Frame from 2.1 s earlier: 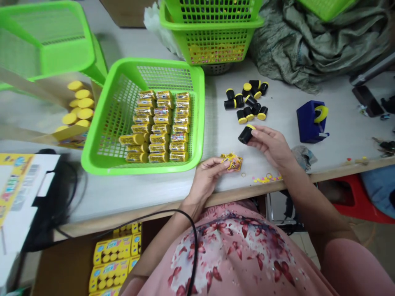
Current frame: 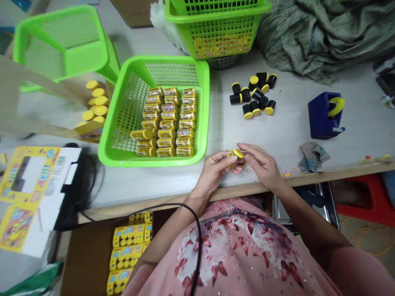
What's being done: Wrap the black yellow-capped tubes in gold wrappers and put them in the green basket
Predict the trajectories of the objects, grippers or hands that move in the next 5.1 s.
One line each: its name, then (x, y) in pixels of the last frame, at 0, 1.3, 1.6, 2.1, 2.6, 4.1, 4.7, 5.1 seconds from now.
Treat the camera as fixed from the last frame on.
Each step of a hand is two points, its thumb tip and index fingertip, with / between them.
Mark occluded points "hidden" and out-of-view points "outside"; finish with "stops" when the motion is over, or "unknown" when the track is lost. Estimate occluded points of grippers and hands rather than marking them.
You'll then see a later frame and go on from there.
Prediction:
black yellow-capped tube: (236, 157) (236, 164) (236, 164) (238, 161) (241, 166) (144, 124) stops
gold printed wrapper: (233, 161) (236, 166) (236, 166) (238, 163) (241, 168) (143, 124) stops
left hand: (239, 158)/(239, 157) (239, 162)/(244, 162) (243, 165)/(240, 161) (240, 163)/(238, 157) (241, 164)/(243, 161) (233, 163)/(236, 160) (228, 160)/(229, 158) (241, 159)/(239, 165)
right hand: (244, 158)/(236, 148) (237, 170)/(240, 148) (237, 170)/(233, 153) (237, 167)/(235, 150) (241, 170)/(238, 155) (161, 117)/(160, 116) (238, 158)/(229, 157) (241, 154)/(232, 153)

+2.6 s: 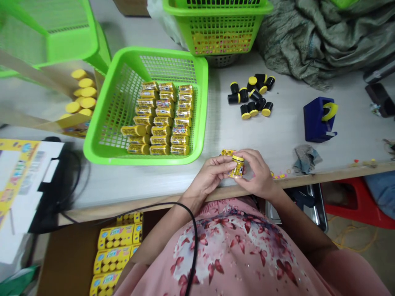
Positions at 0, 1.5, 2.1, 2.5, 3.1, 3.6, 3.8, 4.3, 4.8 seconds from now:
black yellow-capped tube: (237, 167) (136, 120) stops
black yellow-capped tube: (267, 109) (267, 109) (267, 109) (267, 109) (267, 111) (243, 156) (240, 154) (260, 145) (252, 153)
gold printed wrapper: (237, 169) (135, 120) stops
gold printed wrapper: hidden hidden (230, 163) (235, 161) (237, 157) (232, 160) (234, 161) (235, 163) (239, 162)
left hand: (238, 165)/(239, 162) (229, 164)/(232, 161) (224, 161)/(225, 158) (237, 160)/(235, 166) (239, 160)/(225, 162) (240, 163)/(232, 163) (237, 158)/(236, 159) (240, 165)/(228, 163) (241, 168)/(233, 164)
right hand: (237, 171)/(235, 156) (155, 113)/(154, 112) (234, 159)/(225, 157) (238, 155)/(229, 153) (265, 115)/(261, 109) (252, 152)/(245, 147) (247, 154)/(241, 147) (269, 141)/(261, 139) (258, 146)/(250, 146)

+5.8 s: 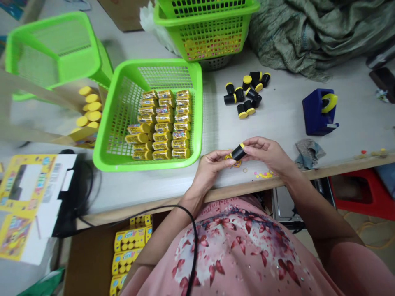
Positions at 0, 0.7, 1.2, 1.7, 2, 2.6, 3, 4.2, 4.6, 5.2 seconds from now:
black yellow-capped tube: (238, 152) (229, 157) (232, 159) (230, 154) (232, 158) (229, 160) (221, 162) (158, 137) stops
gold printed wrapper: (231, 158) (227, 161) (231, 161) (229, 154) (232, 160) (230, 162) (222, 162) (157, 138) stops
small grey rag: (309, 154) (309, 154) (309, 154) (309, 154) (309, 154) (309, 154) (309, 154) (305, 150) (303, 166) (303, 157)
left hand: (236, 162)/(232, 154) (234, 159)/(230, 152) (234, 160)/(234, 153) (235, 157)/(227, 144) (230, 154)/(239, 157) (235, 161)/(231, 156) (238, 167)/(233, 151) (269, 172)/(280, 163) (290, 166)/(287, 172) (226, 160)/(224, 149)
right hand: (243, 150)/(243, 147) (236, 160)/(235, 156) (238, 158)/(235, 145) (227, 163)/(232, 138) (232, 165)/(234, 142) (232, 166)/(222, 151) (244, 161)/(220, 159) (307, 150)/(307, 146) (311, 167)/(300, 162) (241, 159)/(238, 146)

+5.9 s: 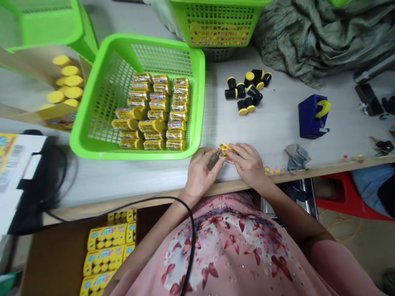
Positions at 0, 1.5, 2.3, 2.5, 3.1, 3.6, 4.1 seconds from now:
black yellow-capped tube: (242, 108) (245, 147) (240, 151) (237, 151) (224, 154) (222, 158) (227, 155)
gold printed wrapper: (224, 153) (232, 157) (228, 157) (225, 159) (221, 158) (222, 160) (226, 156)
left hand: (222, 158)/(221, 151) (231, 158)/(231, 160) (234, 161)/(231, 154) (233, 161)/(229, 154) (227, 152)/(225, 150) (227, 156)/(226, 157) (224, 148)/(228, 150)
right hand: (234, 157)/(224, 154) (251, 146)/(243, 140) (245, 152)/(237, 144) (242, 154)/(234, 146) (223, 166)/(225, 144) (231, 155)/(228, 145) (226, 161)/(231, 137)

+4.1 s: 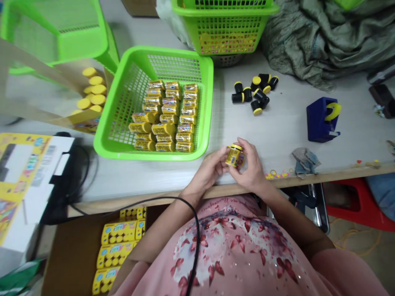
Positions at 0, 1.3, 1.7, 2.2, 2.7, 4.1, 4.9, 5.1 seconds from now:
black yellow-capped tube: (233, 156) (230, 158) (226, 155) (237, 154) (168, 113) (166, 118) stops
gold printed wrapper: (233, 158) (230, 160) (225, 156) (236, 155) (167, 113) (165, 118) stops
left hand: (231, 150)/(235, 152) (231, 154)/(235, 156) (233, 158)/(228, 149) (240, 171)/(239, 150) (244, 172)/(246, 167) (226, 152)/(225, 151) (240, 161)/(227, 177) (230, 152)/(226, 168)
right hand: (232, 163)/(238, 139) (231, 165)/(231, 145) (229, 165)/(219, 147) (245, 154)/(231, 148) (165, 118)/(163, 114) (303, 159)/(310, 154) (246, 176)/(236, 172) (246, 161)/(241, 150)

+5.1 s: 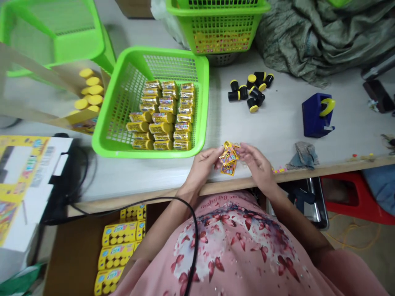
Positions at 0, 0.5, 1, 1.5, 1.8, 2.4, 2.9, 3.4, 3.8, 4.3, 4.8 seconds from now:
black yellow-capped tube: (234, 95) (234, 95) (234, 98) (238, 113) (243, 143) (231, 149) (223, 158) (226, 149) (228, 155) (225, 157) (223, 157)
gold printed wrapper: (229, 156) (227, 152) (227, 152) (228, 152) (231, 152) (221, 154) (222, 161) (225, 151) (229, 157) (225, 159) (223, 157)
left hand: (226, 148)/(222, 165) (227, 154)/(224, 156) (223, 150)/(221, 152) (224, 155)/(221, 151) (229, 156)/(227, 153) (229, 157)/(224, 152) (225, 149)/(229, 155) (233, 157)/(225, 142) (227, 149)/(235, 151) (229, 155)/(228, 156) (234, 163)/(228, 143)
right hand: (241, 157)/(236, 147) (235, 135)/(234, 136) (234, 100)/(229, 98) (238, 116)/(233, 107) (248, 146)/(243, 136) (234, 153)/(228, 146) (232, 154)/(221, 145) (228, 152)/(231, 138) (228, 162)/(231, 138) (228, 164)/(223, 144) (234, 162)/(218, 150)

